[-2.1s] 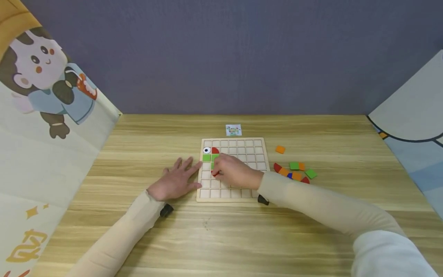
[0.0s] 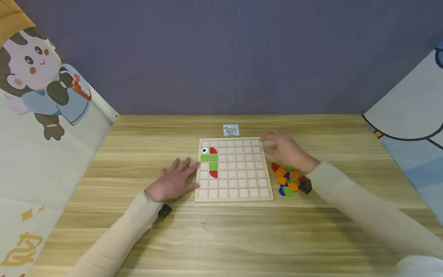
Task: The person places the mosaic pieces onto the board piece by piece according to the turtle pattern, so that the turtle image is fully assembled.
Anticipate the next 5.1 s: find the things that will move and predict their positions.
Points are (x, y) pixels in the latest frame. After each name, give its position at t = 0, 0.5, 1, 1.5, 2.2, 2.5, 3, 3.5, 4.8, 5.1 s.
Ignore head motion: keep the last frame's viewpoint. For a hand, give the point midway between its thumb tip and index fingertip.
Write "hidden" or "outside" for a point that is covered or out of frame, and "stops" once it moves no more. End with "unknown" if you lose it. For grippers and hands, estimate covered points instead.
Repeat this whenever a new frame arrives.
red quarter-circle tile: (275, 166) (275, 166) (276, 163) (258, 156) (226, 151) (227, 151) (225, 152) (227, 151) (224, 155) (224, 155)
right hand: (264, 148) (283, 168) (278, 167) (257, 159) (223, 157) (227, 152) (227, 153) (232, 153) (284, 148) (283, 146)

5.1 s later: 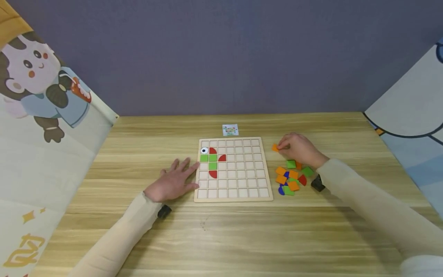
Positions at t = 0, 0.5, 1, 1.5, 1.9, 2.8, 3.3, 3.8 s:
orange square tile: (276, 148) (261, 152) (224, 165) (221, 165) (219, 171) stops
orange square tile: (299, 165) (299, 165) (299, 165) (299, 165) hidden hidden (294, 170) (276, 165)
right hand: (281, 152) (264, 155) (227, 169) (224, 170) (245, 164) (298, 174) (300, 174) (281, 168)

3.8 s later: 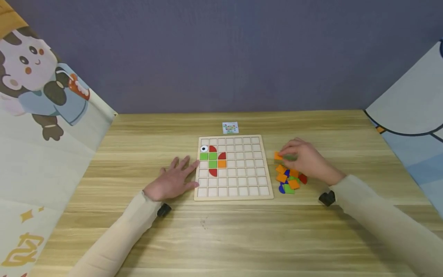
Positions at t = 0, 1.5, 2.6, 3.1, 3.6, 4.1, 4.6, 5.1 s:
orange square tile: (278, 156) (222, 171) (220, 176) stops
green square tile: (290, 159) (290, 159) (290, 159) (284, 166) (267, 161) (229, 160) stops
right hand: (284, 160) (225, 176) (284, 162) (290, 168) (270, 163) (233, 163) (232, 162) (251, 164)

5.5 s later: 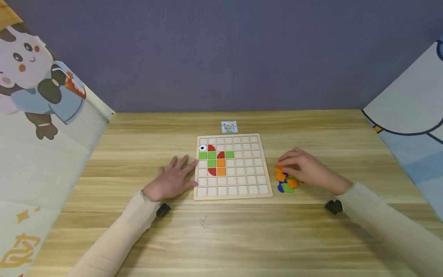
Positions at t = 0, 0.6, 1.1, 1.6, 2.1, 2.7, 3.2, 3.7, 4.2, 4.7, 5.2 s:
orange square tile: (279, 168) (276, 160) (273, 160) (239, 162) (232, 165) stops
green square tile: (309, 167) (309, 167) (309, 167) (309, 167) (309, 167) (309, 167) (309, 167) (309, 167) (308, 167) (295, 162) (248, 164)
right hand: (282, 169) (280, 165) (274, 163) (243, 167) (235, 169) (233, 168) (246, 164) (295, 170) (314, 174) (301, 166) (253, 169)

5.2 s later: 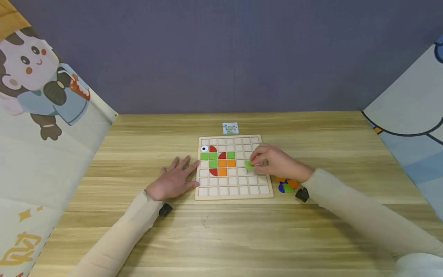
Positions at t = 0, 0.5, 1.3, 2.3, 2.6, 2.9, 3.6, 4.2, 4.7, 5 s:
green square tile: (249, 165) (231, 172) stops
orange square tile: (293, 173) (293, 173) (293, 173) (293, 173) (293, 173) (293, 173) (293, 172) (292, 174) (275, 166) (244, 158)
right hand: (254, 170) (235, 176) (238, 173) (293, 176) (298, 178) (299, 177) (296, 176) (295, 177) (277, 169) (247, 162)

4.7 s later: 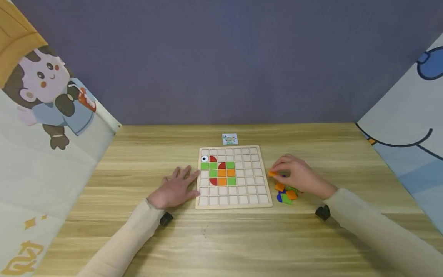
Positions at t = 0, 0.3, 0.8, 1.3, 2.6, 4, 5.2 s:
orange square tile: (273, 174) (244, 166) (238, 165) stops
green square tile: (289, 189) hidden hidden hidden (289, 189) (241, 172) (240, 171)
right hand: (275, 177) (246, 170) (239, 168) (263, 171) (294, 189) (245, 175) (285, 189)

